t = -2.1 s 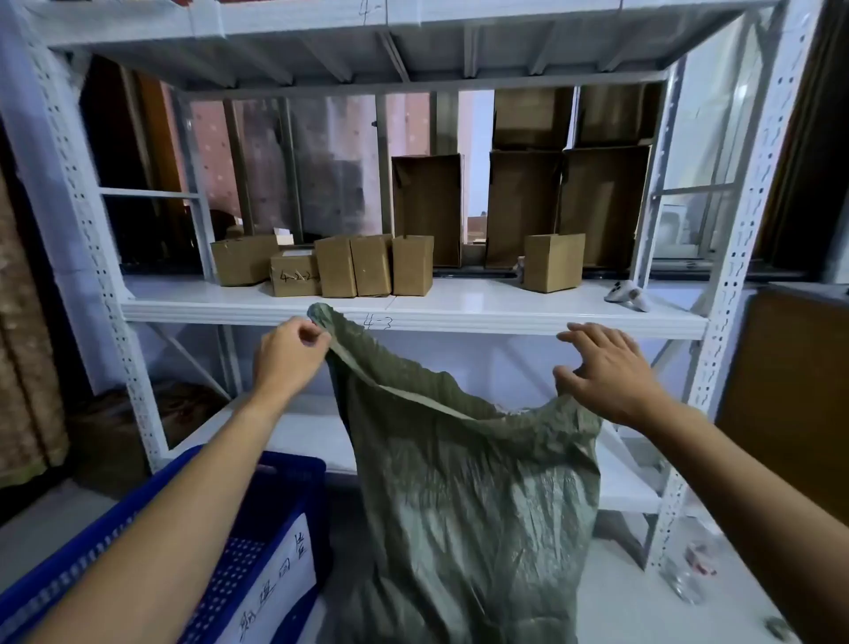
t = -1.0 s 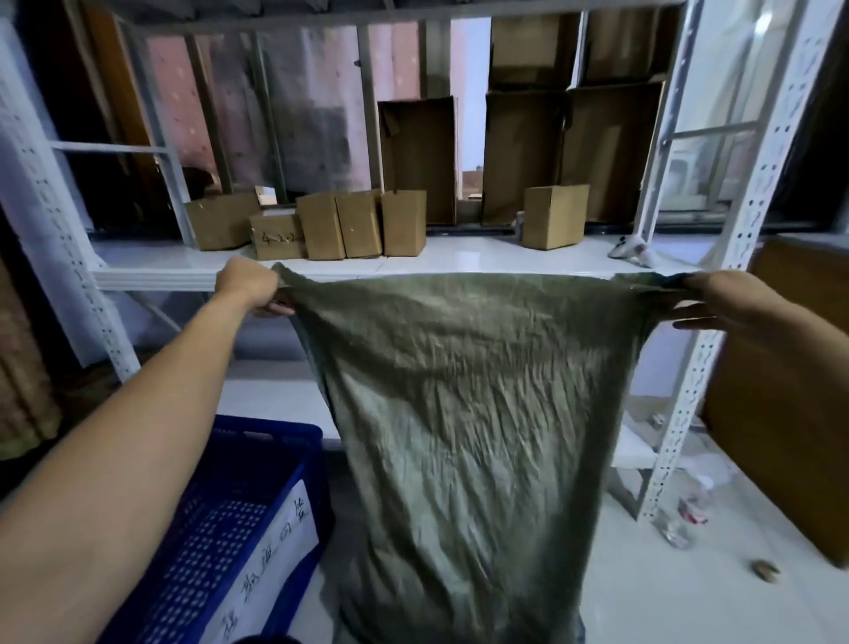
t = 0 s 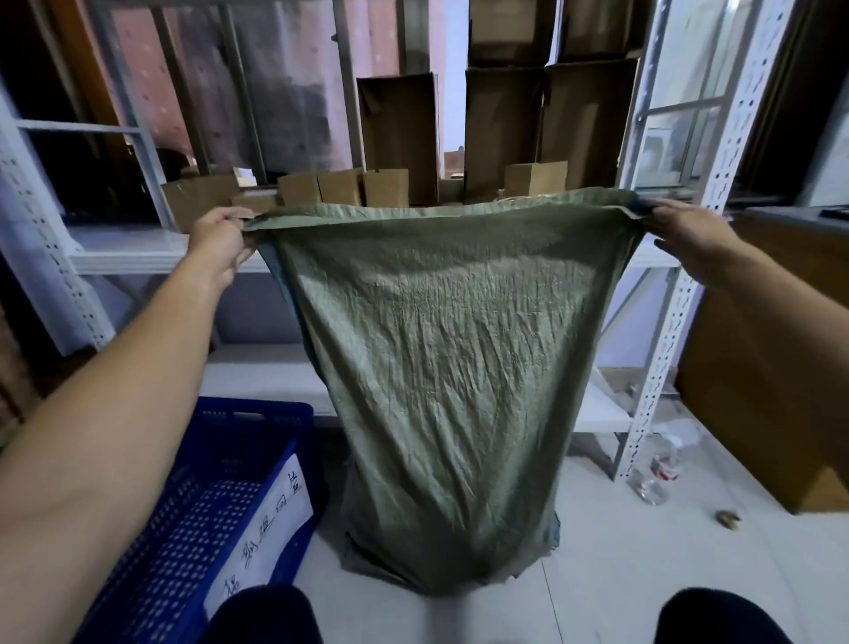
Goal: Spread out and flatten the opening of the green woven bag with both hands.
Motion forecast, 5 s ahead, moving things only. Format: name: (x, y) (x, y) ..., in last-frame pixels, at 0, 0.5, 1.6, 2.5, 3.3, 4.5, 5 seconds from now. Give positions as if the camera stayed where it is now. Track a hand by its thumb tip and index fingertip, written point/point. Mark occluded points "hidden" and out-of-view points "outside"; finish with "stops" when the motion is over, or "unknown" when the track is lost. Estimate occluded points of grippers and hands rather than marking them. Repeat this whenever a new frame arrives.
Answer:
green woven bag: (448, 385) (451, 404) (451, 407) (450, 394) (449, 393) (448, 404) (452, 406)
left hand: (232, 227)/(251, 214) (248, 254)/(263, 245) (227, 270)/(234, 256) (267, 269)/(260, 262) (254, 262)/(253, 250) (289, 293)/(295, 270) (291, 273)/(292, 265)
right hand: (662, 215)/(643, 202) (649, 252)/(647, 248) (667, 249)/(659, 248) (630, 267)/(618, 263) (629, 254)/(615, 254) (599, 275)/(601, 269) (603, 273)/(587, 257)

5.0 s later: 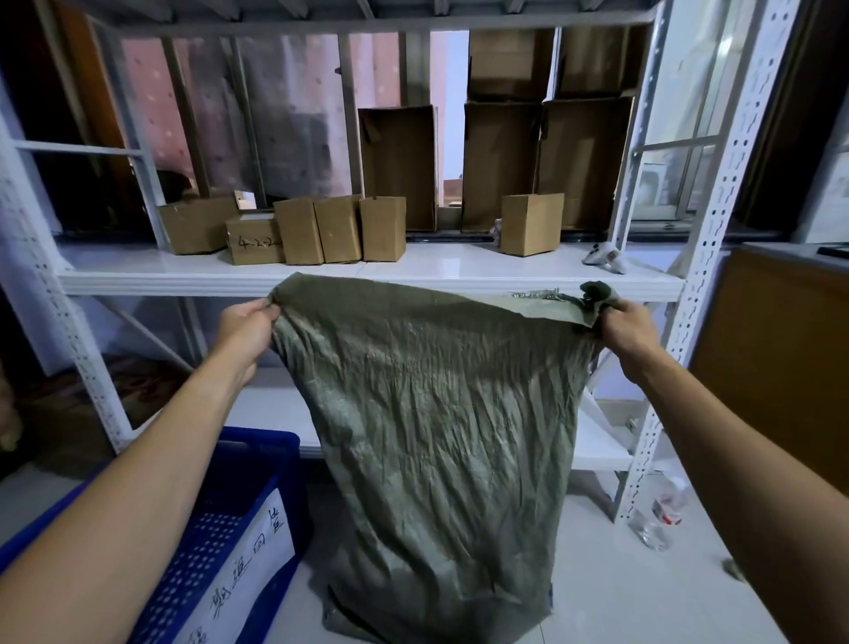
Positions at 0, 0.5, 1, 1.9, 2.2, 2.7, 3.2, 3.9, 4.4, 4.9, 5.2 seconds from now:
left hand: (276, 307)/(279, 299) (263, 307)/(265, 295) (263, 303)/(265, 298) (287, 315)/(285, 315) (275, 317)/(281, 317) (279, 315)/(280, 305) (304, 347)/(316, 340) (310, 350)/(321, 353) (307, 332)/(322, 334) (299, 334)/(304, 322) (307, 334)/(315, 331)
right hand: (599, 314)/(582, 297) (617, 303)/(605, 299) (607, 324)/(602, 319) (598, 320)/(585, 312) (572, 337)/(572, 336) (579, 324)/(576, 324) (556, 347)/(553, 341) (569, 336)/(560, 331) (574, 342)/(558, 329) (572, 341)/(558, 327) (548, 347)/(547, 330)

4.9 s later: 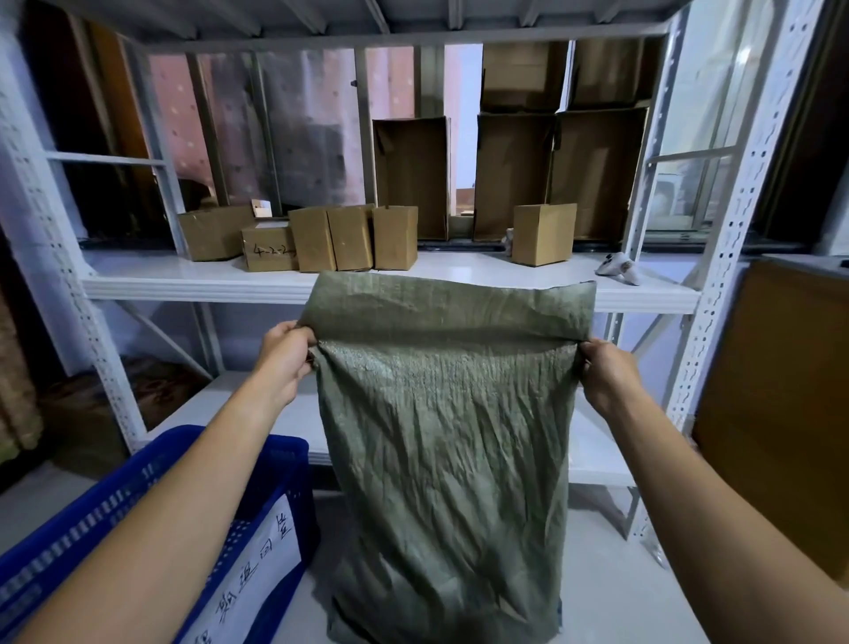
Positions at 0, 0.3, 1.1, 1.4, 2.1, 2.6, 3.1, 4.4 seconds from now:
left hand: (310, 342)/(315, 330) (318, 341)/(326, 339) (350, 351)/(340, 353) (361, 341)/(361, 338) (338, 325)/(340, 330) (324, 329)/(337, 327) (354, 348)/(345, 345) (359, 344)/(360, 336)
right hand: (584, 354)/(570, 339) (560, 360)/(558, 342) (553, 349)/(548, 357) (559, 347)/(548, 336) (554, 333)/(557, 352) (549, 343)/(544, 349) (556, 363)/(563, 358) (545, 349)/(537, 341)

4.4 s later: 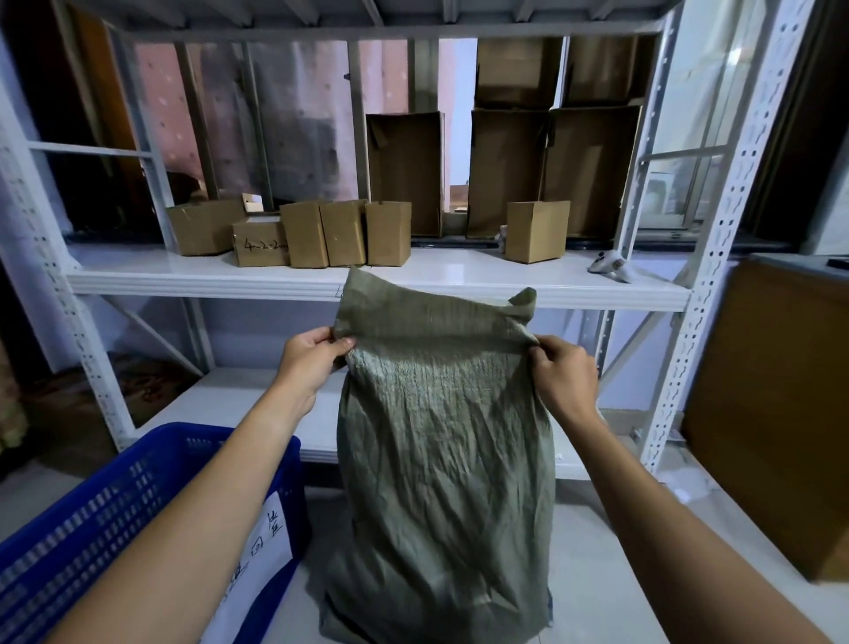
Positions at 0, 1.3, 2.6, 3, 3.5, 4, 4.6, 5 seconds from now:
green woven bag: (442, 465) (446, 465) (445, 466) (447, 469) (446, 476) (443, 479) stops
left hand: (352, 341)/(353, 332) (366, 347)/(357, 348) (370, 347)/(362, 346) (380, 348)/(372, 349) (372, 345)/(363, 337) (370, 353)/(370, 351) (381, 359)/(384, 355) (411, 379)/(400, 370)
right hand: (539, 346)/(531, 338) (492, 366)/(490, 365) (501, 366)/(497, 365) (518, 359)/(513, 355) (504, 376)/(503, 387) (497, 371)/(493, 380) (491, 371)/(482, 365) (475, 383)/(469, 373)

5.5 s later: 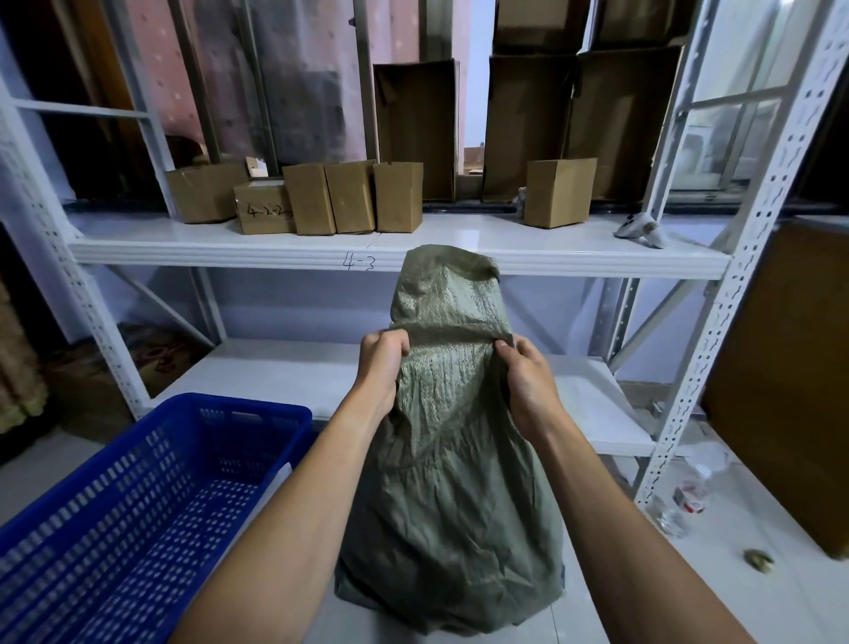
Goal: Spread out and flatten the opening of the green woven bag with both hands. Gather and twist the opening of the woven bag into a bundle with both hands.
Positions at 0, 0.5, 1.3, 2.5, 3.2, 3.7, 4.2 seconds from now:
green woven bag: (454, 462) (456, 461) (455, 471) (450, 470) (462, 485) (468, 489) (450, 475)
left hand: (410, 351)/(397, 343) (410, 336)/(400, 328) (412, 335)/(423, 330) (428, 349)/(414, 333) (447, 354)/(465, 350) (475, 325)/(500, 355) (482, 318)/(478, 366)
right hand: (494, 344)/(485, 338) (511, 340)/(503, 340) (494, 359)/(476, 347) (485, 348)/(465, 345) (463, 359)/(449, 361) (461, 350)/(459, 368) (441, 417)/(468, 365)

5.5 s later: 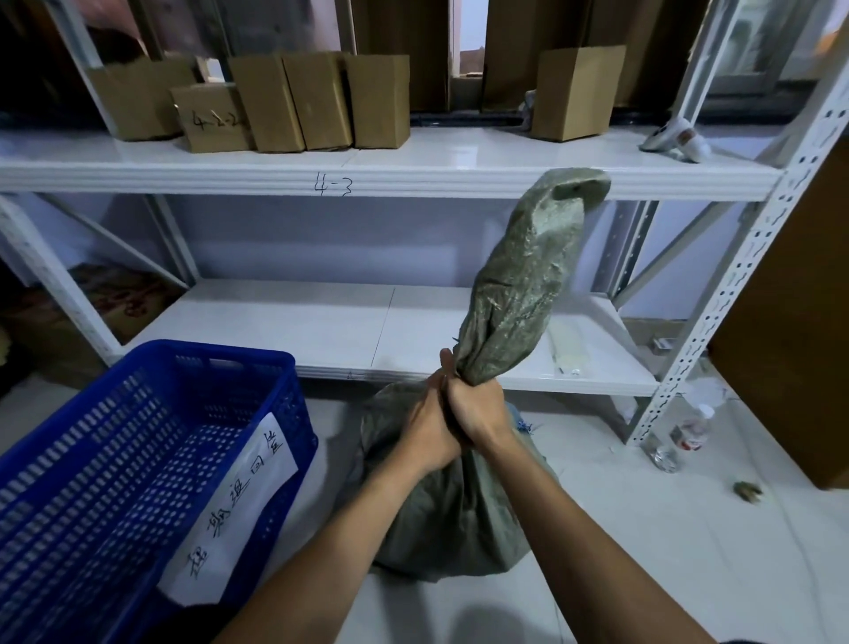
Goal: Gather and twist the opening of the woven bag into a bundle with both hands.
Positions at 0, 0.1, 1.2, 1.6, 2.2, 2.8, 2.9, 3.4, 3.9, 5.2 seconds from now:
green woven bag: (462, 458) (462, 465) (448, 486) (447, 523) (449, 534) (439, 531) (439, 534) (442, 523) (439, 525) (451, 510)
left hand: (478, 420)/(454, 377) (469, 409)/(457, 380) (457, 413)/(452, 386) unknown
right hand: (442, 359)/(448, 362) (441, 367)/(453, 357) (439, 386)/(464, 407) (434, 440)/(442, 419) (479, 482)/(441, 450) (426, 434)/(450, 450) (434, 441)/(451, 449) (449, 394)/(484, 450) (418, 446)/(423, 476) (428, 478)/(428, 468)

